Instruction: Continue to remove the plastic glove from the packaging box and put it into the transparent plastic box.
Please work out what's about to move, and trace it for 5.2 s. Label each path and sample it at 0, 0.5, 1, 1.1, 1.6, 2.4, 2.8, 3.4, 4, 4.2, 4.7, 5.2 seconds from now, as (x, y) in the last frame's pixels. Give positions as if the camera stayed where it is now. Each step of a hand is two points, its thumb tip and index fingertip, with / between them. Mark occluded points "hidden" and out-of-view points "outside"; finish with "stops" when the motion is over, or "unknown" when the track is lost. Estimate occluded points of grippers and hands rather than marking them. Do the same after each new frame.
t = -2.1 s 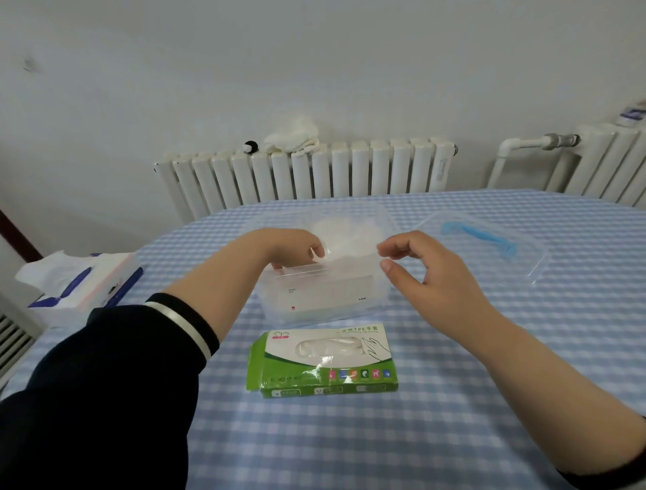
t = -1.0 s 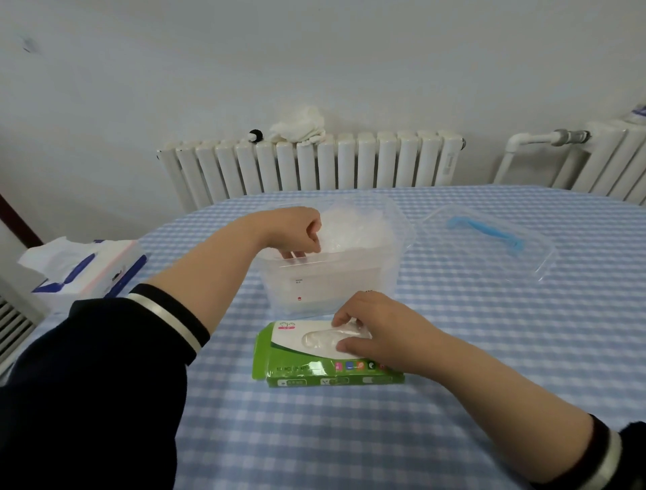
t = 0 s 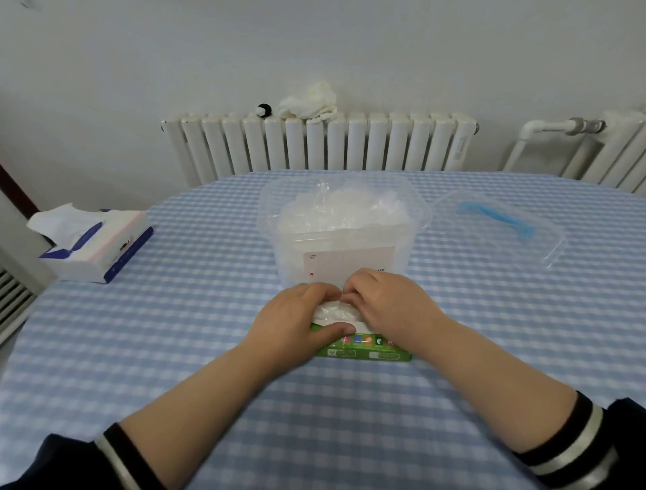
clear plastic glove: (337, 312) (338, 312) (368, 272) (395, 239) (424, 260) (336, 193) (344, 200) (341, 206) (341, 206) (341, 206) (341, 206) hidden
clear plastic glove: hidden hidden hidden hidden hidden hidden hidden hidden hidden hidden (339, 314) (389, 241)
left hand: (353, 324)/(342, 289) (355, 327)/(338, 286) (354, 329)/(338, 291) (356, 330)/(342, 284) (422, 271)/(415, 240) (292, 185)/(299, 184) (303, 203)/(296, 216) (289, 191)/(301, 208) (337, 268)/(336, 273) (355, 319)/(344, 286) (362, 330)/(345, 303) (366, 335)/(346, 296)
right hand: (340, 289)/(348, 296) (347, 298)/(353, 299) (401, 217)/(392, 234) (447, 186)/(431, 208) (423, 206)/(419, 243) (345, 183)/(365, 164) (355, 168)/(360, 167) (395, 216)/(392, 215) (345, 309)/(338, 295) (342, 305)/(344, 293) (346, 294)/(355, 307) (443, 179)/(440, 185)

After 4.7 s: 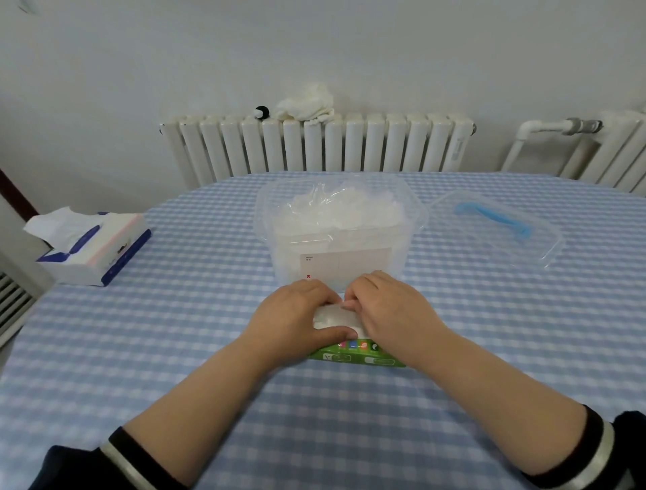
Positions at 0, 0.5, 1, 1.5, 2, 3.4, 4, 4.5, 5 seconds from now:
clear plastic glove: (335, 315) (384, 242) (388, 258) (391, 242) (330, 186) (342, 206) (342, 206) (342, 206) hidden
clear plastic glove: hidden hidden hidden hidden hidden hidden (337, 313) (346, 298) (378, 266)
left hand: (358, 332)/(342, 304) (363, 337)/(343, 298) (390, 289)/(349, 209) (366, 172)/(365, 185) (296, 163)/(291, 171) (327, 211)/(335, 205) (356, 331)/(345, 285) (359, 334)/(341, 276) (363, 290)/(331, 243)
right hand: (342, 296)/(352, 308) (437, 180)/(434, 187) (419, 202)/(417, 207) (395, 213)/(416, 218) (332, 206)/(344, 178) (368, 227)/(367, 234) (344, 299)/(348, 297) (360, 255)/(359, 264) (405, 209)/(398, 223)

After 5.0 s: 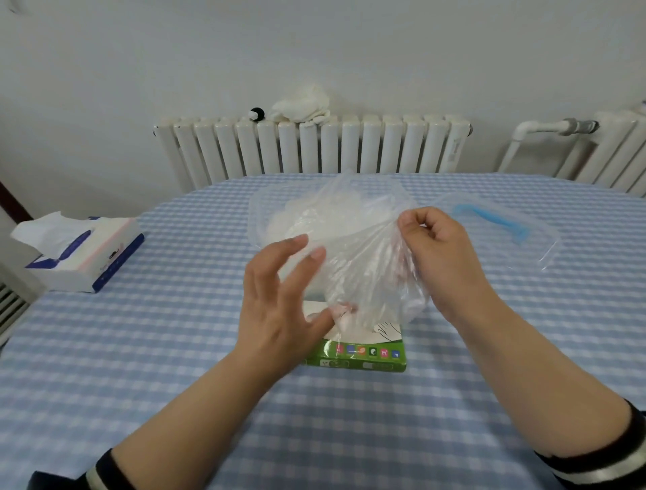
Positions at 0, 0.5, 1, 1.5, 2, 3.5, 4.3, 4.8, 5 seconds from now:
clear plastic glove: (373, 271) (376, 242) (343, 191) (335, 205) (322, 224) (330, 216) (330, 216) hidden hidden
clear plastic glove: hidden hidden hidden hidden hidden hidden (337, 319) (340, 312) (356, 276)
left hand: (358, 296)/(324, 249) (346, 192)/(353, 192) (284, 157)/(288, 163) (273, 209)/(271, 166) (290, 223)/(306, 219) (333, 242)/(325, 248) (358, 346)/(337, 274) (357, 353)/(337, 275) (356, 354)/(334, 274)
right hand: (400, 212)/(393, 227) (416, 186)/(386, 213) (387, 168)/(400, 147) (392, 158)/(378, 135) (340, 239)/(332, 225) (364, 220)/(364, 219) (350, 313)/(356, 311) (352, 264)/(351, 277) (402, 209)/(393, 223)

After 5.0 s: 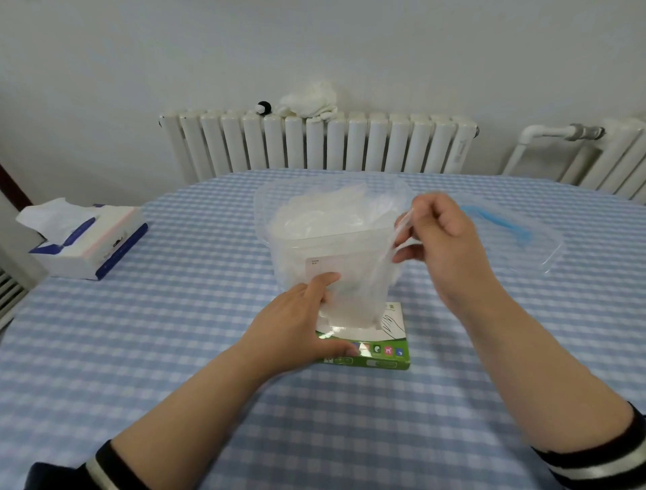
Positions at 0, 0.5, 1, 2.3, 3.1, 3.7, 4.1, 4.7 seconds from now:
clear plastic glove: (365, 271) (399, 256) (388, 229) (321, 188) (327, 211) (346, 207) stops
left hand: (359, 350)/(339, 270) (361, 351)/(339, 283) (354, 235)/(351, 234) (286, 188)/(276, 146) (283, 224)/(290, 208) (289, 206)/(293, 188) (331, 253)/(335, 239) (361, 344)/(345, 283)
right hand: (411, 206)/(402, 220) (508, 158)/(485, 172) (499, 166)/(479, 176) (321, 192)/(337, 168) (342, 222)/(348, 207) (399, 166)/(394, 173) (344, 317)/(342, 295) (357, 298)/(350, 299)

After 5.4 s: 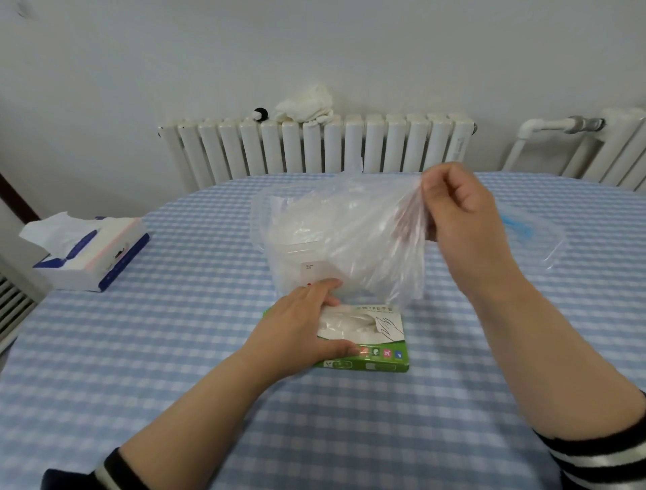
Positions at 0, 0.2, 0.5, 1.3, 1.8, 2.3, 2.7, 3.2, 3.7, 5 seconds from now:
clear plastic glove: (378, 242) (387, 252) (392, 280) (392, 191) (346, 180) (319, 210) (328, 235) (339, 222) (328, 218) (328, 218)
clear plastic glove: hidden hidden hidden hidden hidden hidden hidden hidden (347, 323) (356, 290)
left hand: (359, 347)/(342, 285) (357, 305)/(321, 256) (418, 322)/(387, 240) (350, 160)/(370, 173) (326, 150)/(324, 152) (301, 196)/(292, 167) (305, 257)/(316, 228) (308, 231)/(309, 217) (328, 268)/(332, 264) (364, 333)/(334, 275)
right hand: (424, 174)/(417, 194) (419, 196)/(410, 219) (392, 216)/(399, 244) (499, 164)/(508, 139) (342, 220)/(342, 189) (322, 235)/(329, 199) (343, 249)/(324, 228) (348, 204)/(348, 198) (337, 284)/(343, 290) (378, 234)/(377, 245)

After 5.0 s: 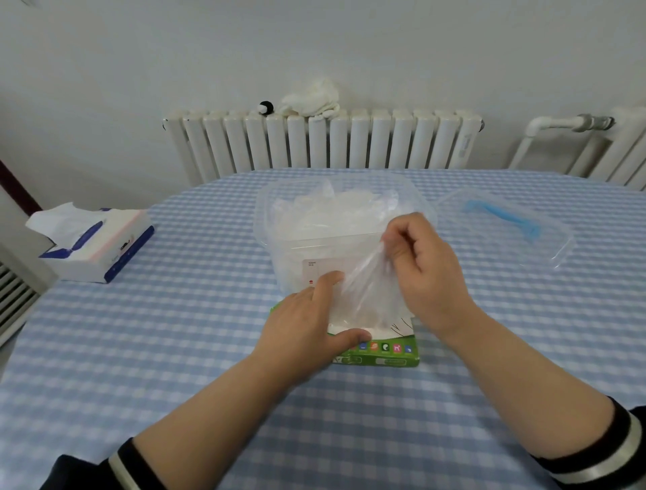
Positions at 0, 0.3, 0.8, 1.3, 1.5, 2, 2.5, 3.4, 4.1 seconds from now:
clear plastic glove: (365, 285) (404, 278) (424, 272) (376, 241) (361, 240) (383, 225) (356, 175) (335, 222) (347, 211)
left hand: (371, 328)/(342, 269) (371, 328)/(342, 264) (434, 343)/(395, 249) (332, 199)/(354, 197) (324, 209)/(339, 208) (380, 154)/(380, 154) (294, 161)/(294, 142) (309, 229)/(309, 223) (273, 201)/(285, 215)
right hand: (389, 228)/(388, 239) (438, 195)/(431, 213) (444, 187)/(442, 215) (426, 221)/(399, 196) (396, 230)/(400, 219) (400, 193)/(402, 187) (428, 130)/(422, 99) (362, 254)/(348, 224) (379, 176)/(380, 185)

